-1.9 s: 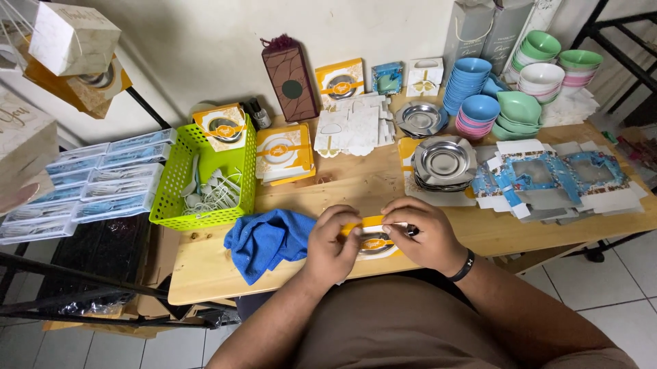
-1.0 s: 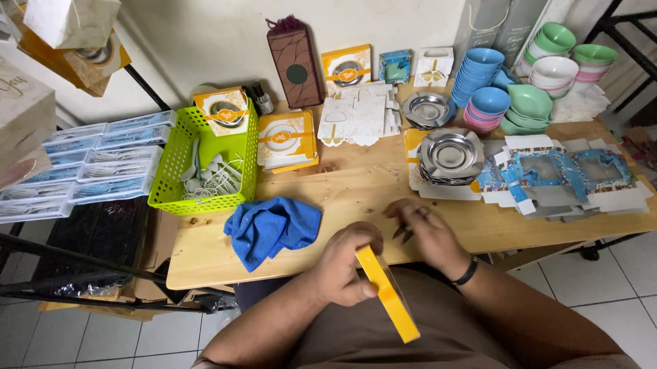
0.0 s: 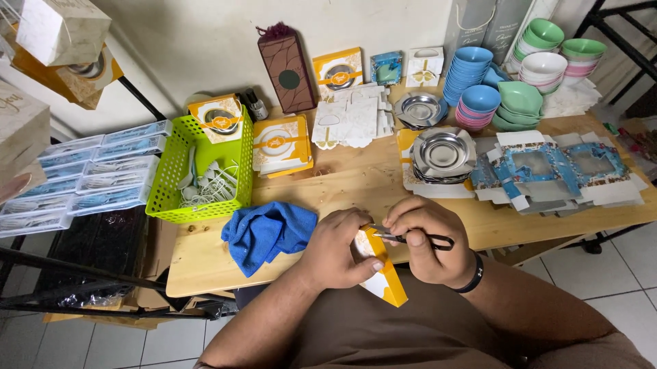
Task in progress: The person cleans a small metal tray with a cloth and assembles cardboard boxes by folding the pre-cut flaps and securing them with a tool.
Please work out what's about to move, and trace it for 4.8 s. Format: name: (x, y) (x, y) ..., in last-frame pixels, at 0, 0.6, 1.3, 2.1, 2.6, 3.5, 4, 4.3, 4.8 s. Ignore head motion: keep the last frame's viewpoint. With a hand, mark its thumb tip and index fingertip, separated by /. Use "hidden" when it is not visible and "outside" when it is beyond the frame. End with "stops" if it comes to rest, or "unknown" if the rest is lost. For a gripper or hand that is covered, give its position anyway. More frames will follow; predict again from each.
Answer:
orange gift box with metal tray inside: (381, 266) (381, 269) (382, 268) (382, 271) (379, 263) (356, 223) (340, 198) (335, 197) (189, 97)
black thread snips: (416, 240) (416, 243) (429, 249) (424, 245) (433, 242) (407, 207) (385, 221) (376, 225) (392, 209)
left hand: (385, 262)/(371, 226) (385, 264)/(374, 229) (387, 265)/(374, 229) (390, 270)/(378, 233) (386, 263)/(373, 227) (312, 205)/(326, 182) (368, 232)/(309, 174) (358, 216)/(311, 164) (214, 102)/(161, 80)
right hand: (416, 231)/(396, 235) (416, 236)/(398, 239) (434, 250)/(409, 244) (407, 235)/(394, 246) (433, 234)/(413, 236) (394, 210)/(390, 183) (373, 220)/(373, 190) (354, 228)/(352, 184) (378, 210)/(372, 184)

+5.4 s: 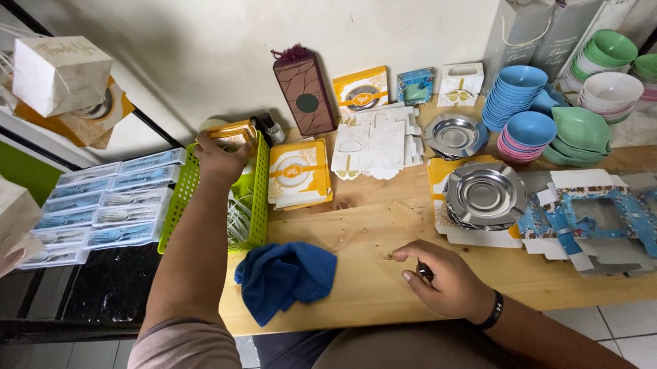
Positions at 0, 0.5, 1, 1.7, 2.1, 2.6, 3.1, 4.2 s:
orange gift box with metal tray inside: (232, 137) (232, 142) (229, 155) stops
black thread snips: (424, 271) (423, 275) (385, 253) (368, 239) (373, 240) (376, 242) (370, 242) (388, 222)
left hand: (247, 145)/(208, 134) (242, 146)/(188, 127) (330, 295)/(327, 259) (365, 201)/(369, 180) (371, 210)/(371, 198) (371, 210)/(372, 198) (367, 207)/(369, 197) (382, 233)/(383, 207)
right hand: (407, 273)/(396, 256) (404, 275)/(395, 262) (388, 267)/(373, 250) (371, 249)/(363, 235) (376, 251)/(365, 234) (380, 245)/(370, 239) (376, 240)/(363, 238) (589, 276)/(581, 234)

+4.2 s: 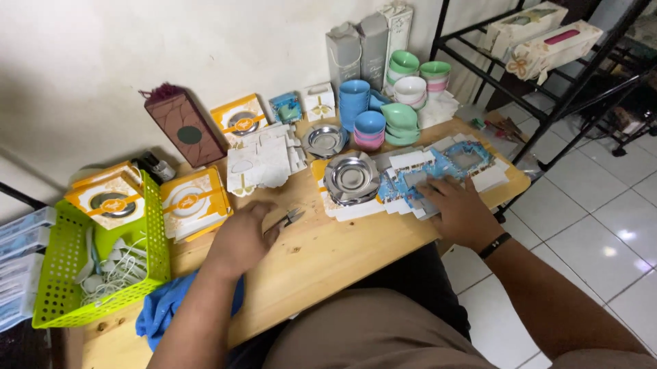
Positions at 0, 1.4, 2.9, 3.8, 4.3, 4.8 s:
blue patterned flat window box: (465, 159) (456, 150) (297, 254) (292, 266) (292, 263) (291, 258)
left hand: (278, 228)/(276, 207) (276, 285)/(277, 276) (314, 281)/(258, 241) (312, 305)/(267, 243) (307, 291)/(262, 244) (299, 275)/(253, 229)
right hand: (430, 215)/(418, 188) (491, 142)/(480, 149) (319, 262)/(315, 246) (307, 280)/(292, 241) (309, 266)/(298, 259) (303, 244)/(288, 229)

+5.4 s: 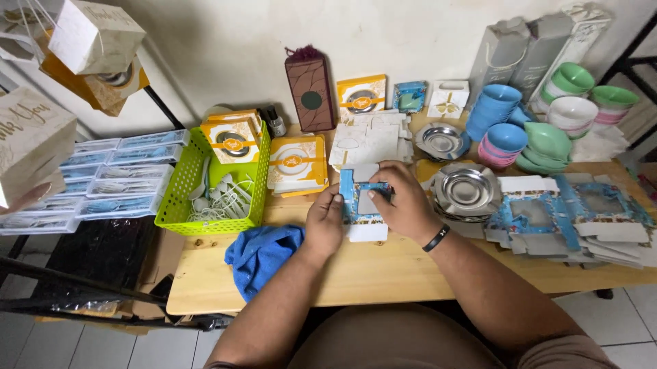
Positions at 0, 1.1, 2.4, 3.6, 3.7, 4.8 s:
blue patterned flat window box: (364, 202) (370, 227) (364, 203) (368, 201) (367, 201) (371, 196)
left hand: (339, 194)/(352, 183) (356, 214)/(357, 209) (355, 205)/(351, 180) (355, 200)/(363, 203) (353, 202)/(361, 204) (358, 208)/(359, 208)
right hand: (375, 188)/(373, 178) (382, 201)/(385, 205) (370, 194)/(373, 187) (376, 188)/(380, 198) (376, 189)/(381, 198) (383, 181)/(385, 192)

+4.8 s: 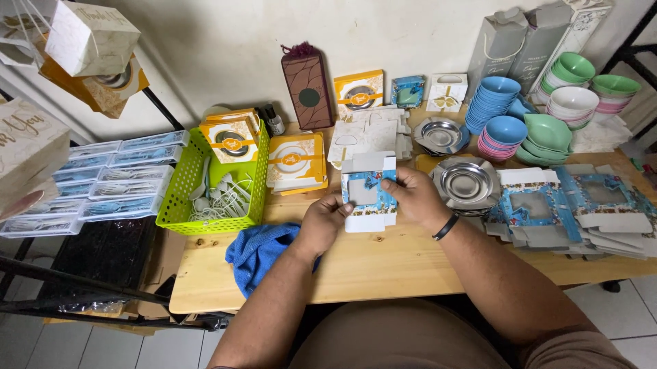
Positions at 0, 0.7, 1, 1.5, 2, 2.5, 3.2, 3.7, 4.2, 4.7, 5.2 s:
blue patterned flat window box: (369, 192) (358, 186) (360, 185) (357, 184) (358, 182) (356, 184) (348, 194) (353, 201) (356, 194) (355, 202) (359, 206)
left hand: (356, 204)/(357, 205) (343, 199)/(342, 207) (335, 190)/(339, 201) (331, 190)/(337, 200) (342, 199)/(344, 208) (343, 197)/(346, 207) (326, 190)/(332, 200) (334, 192)/(344, 199) (320, 184)/(332, 180) (336, 191)/(342, 195) (338, 187)/(335, 212)
right hand: (379, 176)/(382, 187) (382, 182)/(384, 195) (383, 184)/(386, 198) (383, 182)/(385, 196) (381, 179)/(381, 191) (379, 185)/(376, 195) (372, 196)/(377, 207) (373, 198)/(372, 204) (381, 184)/(372, 182) (387, 185)/(377, 171) (378, 187)/(384, 203)

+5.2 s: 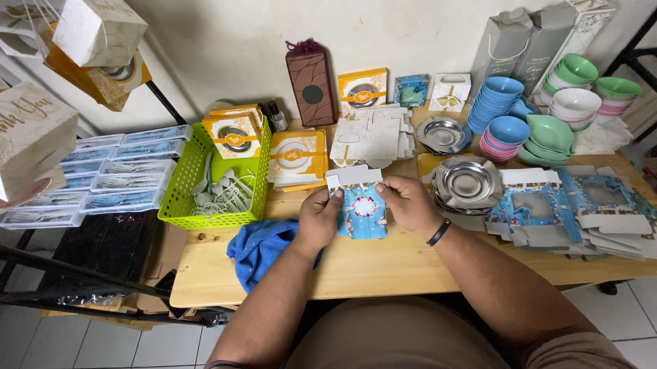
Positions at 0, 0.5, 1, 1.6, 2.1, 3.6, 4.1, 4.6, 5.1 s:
blue patterned flat window box: (360, 204) (353, 193) (352, 191) (354, 191) (359, 199) (359, 189) (362, 187) (355, 196) (361, 207)
left hand: (340, 185)/(336, 209) (347, 191)/(351, 207) (349, 191)/(349, 216) (351, 193)/(347, 217) (359, 202)/(355, 225) (336, 189)/(345, 207) (344, 192)/(347, 212) (332, 187)/(343, 202) (333, 193)/(341, 214)

